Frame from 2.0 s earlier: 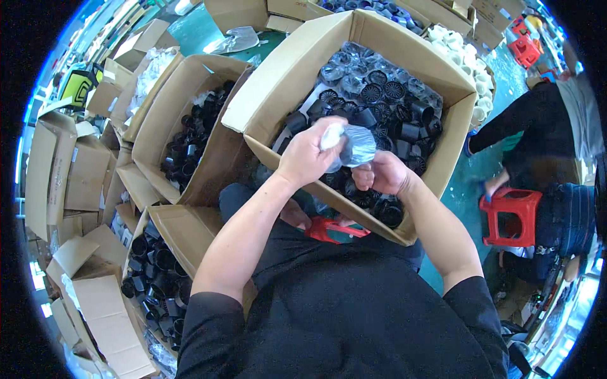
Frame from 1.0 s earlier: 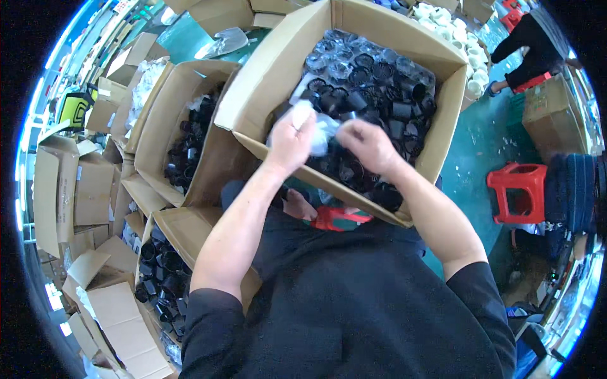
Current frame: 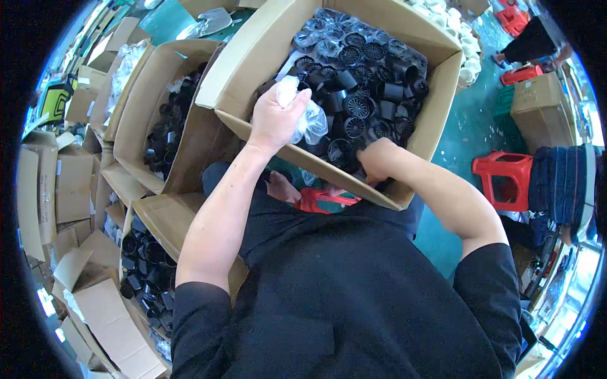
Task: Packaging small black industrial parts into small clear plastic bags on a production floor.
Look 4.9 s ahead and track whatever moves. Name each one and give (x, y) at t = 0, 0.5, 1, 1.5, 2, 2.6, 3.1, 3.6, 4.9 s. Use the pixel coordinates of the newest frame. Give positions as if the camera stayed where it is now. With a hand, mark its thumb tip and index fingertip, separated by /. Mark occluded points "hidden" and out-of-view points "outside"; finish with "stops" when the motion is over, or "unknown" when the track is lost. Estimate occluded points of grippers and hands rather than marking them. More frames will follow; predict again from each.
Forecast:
bunch of clear plastic bags: (301, 109) (305, 108) (310, 118) (308, 117) (286, 99) (317, 104) (269, 93) (273, 95) (321, 122)
bagged black cylindrical part: hidden (365, 160) (347, 109) (337, 112) (309, 93) hidden hidden hidden hidden
left hand: (305, 97)/(302, 96) (307, 98)/(304, 93) (324, 112)/(324, 104) (315, 114)/(314, 107) (301, 101)/(302, 94) (319, 99)/(326, 97) (257, 74)/(263, 78) (261, 74)/(265, 77) (324, 125)/(326, 119)
right hand: (371, 179)/(377, 168) (377, 171)/(372, 151) (372, 115)/(343, 93) (358, 107)/(340, 99) (357, 109)/(351, 104) (344, 122)/(339, 118) (317, 138)/(314, 133) (349, 144)/(352, 139) (343, 116)/(337, 102)

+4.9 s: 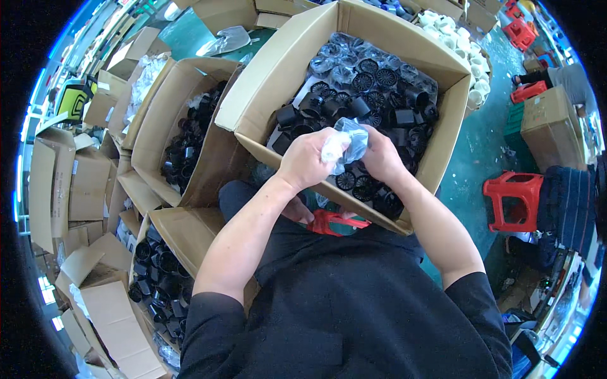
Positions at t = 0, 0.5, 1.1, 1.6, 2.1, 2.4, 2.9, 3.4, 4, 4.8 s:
bunch of clear plastic bags: (335, 149) (321, 137) (323, 138) (335, 145) (296, 118) (290, 116) (294, 114) (312, 132) (323, 139) hidden
bagged black cylindrical part: (352, 140) (342, 135) (354, 127) hidden hidden hidden hidden hidden hidden hidden
bagged black cylindrical part: hidden hidden hidden hidden hidden hidden hidden (358, 134) (348, 126) (345, 131)
left hand: (338, 152)/(340, 146) (324, 129)/(329, 127) (330, 123)/(326, 121) (332, 129)/(330, 128) (292, 100)/(295, 107) (282, 98)/(286, 100) (285, 102)/(284, 102) (320, 123)/(318, 111) (328, 135)/(329, 121) unknown
right hand: (356, 142)/(351, 129) (360, 139)/(367, 146) (370, 131)/(374, 149) (365, 139)/(369, 157) (329, 158)/(334, 157) (327, 165)/(329, 161) (327, 169)/(323, 154) (374, 126)/(352, 133) (366, 126)/(353, 131) (370, 130)/(379, 135)

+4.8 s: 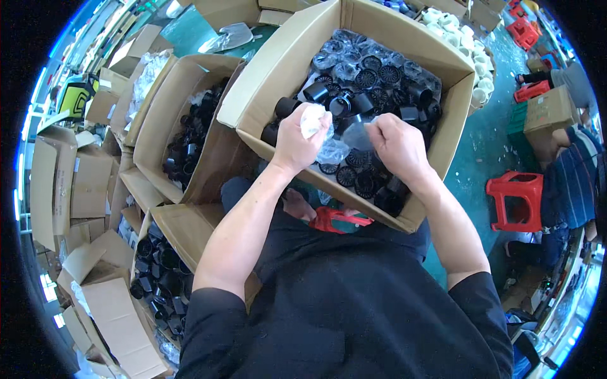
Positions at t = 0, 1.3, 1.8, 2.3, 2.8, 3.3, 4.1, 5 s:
bunch of clear plastic bags: hidden (260, 107) (267, 110) (267, 113) (274, 109) (275, 123) (293, 120) (302, 125)
large cardboard box of black parts: (354, 112) (354, 112) (361, 107) (377, 101) (370, 105) (378, 103) (376, 96) (363, 91)
right hand: (374, 127)/(383, 132) (310, 157)/(304, 146) (327, 186)/(322, 171) (323, 188)/(319, 177) (321, 185)/(323, 177) (325, 191)/(328, 186) (332, 187)/(335, 182) (332, 189)/(335, 181)

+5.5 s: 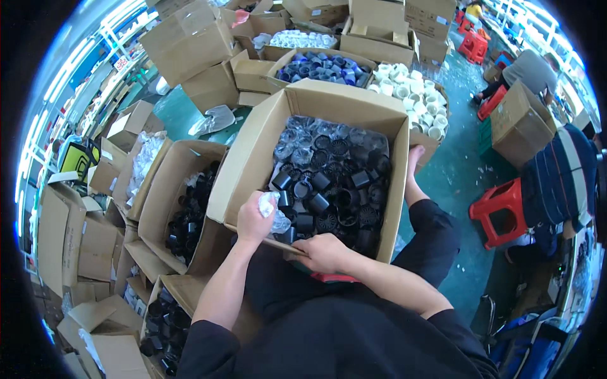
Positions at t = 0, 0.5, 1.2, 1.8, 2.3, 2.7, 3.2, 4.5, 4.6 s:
bunch of clear plastic bags: (272, 210) (254, 205) (253, 207) (262, 204) (261, 203) (248, 207) (240, 209) (255, 205) (254, 207)
left hand: (272, 202)/(267, 202) (251, 194)/(246, 192) (252, 195)/(245, 195) (260, 197)/(253, 192) (258, 201)/(252, 196) (249, 196)/(242, 194) (242, 197)/(235, 194) (252, 198)/(246, 199) (253, 198)/(247, 198)
right hand: (300, 257)/(302, 252) (289, 257)/(292, 255) (282, 259)/(286, 254) (284, 259)/(290, 254) (293, 246)/(297, 243) (289, 247)/(293, 247) (283, 249)/(285, 248) (294, 251)/(298, 246) (295, 251)/(298, 245)

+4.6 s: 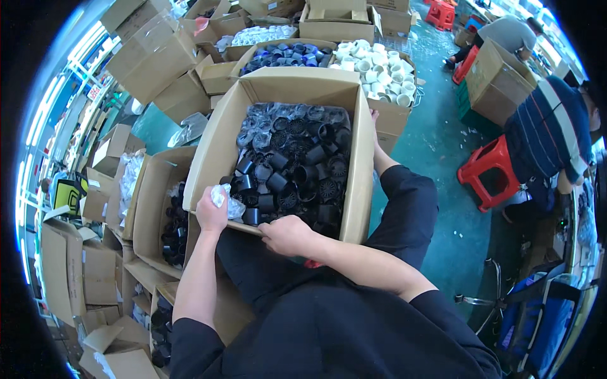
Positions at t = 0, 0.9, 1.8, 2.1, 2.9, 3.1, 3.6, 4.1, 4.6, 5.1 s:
bunch of clear plastic bags: (225, 200) (216, 198) (208, 193) (232, 187) (230, 205) (235, 193) (268, 188) (270, 197) (262, 195) (256, 189)
large cardboard box of black parts: (287, 159) (283, 165) (279, 171) stops
left hand: (222, 192)/(217, 193) (213, 189)/(209, 190) (206, 184)/(201, 184) (228, 180)/(223, 178) (225, 197)/(223, 198) (232, 180)/(232, 183) (268, 176)/(264, 181) (280, 183)/(275, 183) (266, 176)/(269, 186) (252, 168)/(257, 182)
right hand: (268, 237)/(271, 231) (265, 247)/(259, 233) (280, 193)/(275, 186) (325, 146)/(323, 139) (322, 153)/(328, 153) (298, 152)/(304, 154) (330, 149)/(332, 144) (290, 160)/(288, 161) (284, 169)/(284, 171) (295, 152)/(298, 162)

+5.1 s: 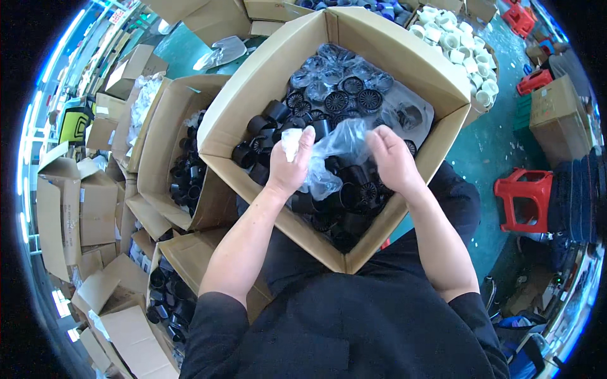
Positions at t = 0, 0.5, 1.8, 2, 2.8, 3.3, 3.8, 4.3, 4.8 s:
bunch of clear plastic bags: (308, 161) (320, 172) (314, 169) (312, 167) (295, 155) (291, 146) (310, 171) (314, 180) (318, 181)
bagged black cylindrical part: hidden hidden (391, 133) (391, 133) (391, 133) (391, 133) (372, 106) (342, 147) (344, 146)
left hand: (310, 134)/(311, 151) (331, 154)/(329, 156) (322, 143)/(329, 137) (319, 139)/(324, 139) (294, 135)/(305, 141) (276, 129)/(280, 139) (307, 154)/(300, 155) (325, 161)/(318, 149) (327, 164)/(324, 154)
right hand: (374, 130)/(373, 144) (342, 144)/(344, 153) (353, 149)/(358, 154) (351, 150)/(363, 159) (374, 128)/(373, 140) (400, 119)/(398, 121) (389, 119)/(392, 119) (367, 132)/(360, 138) (363, 136)/(357, 140)

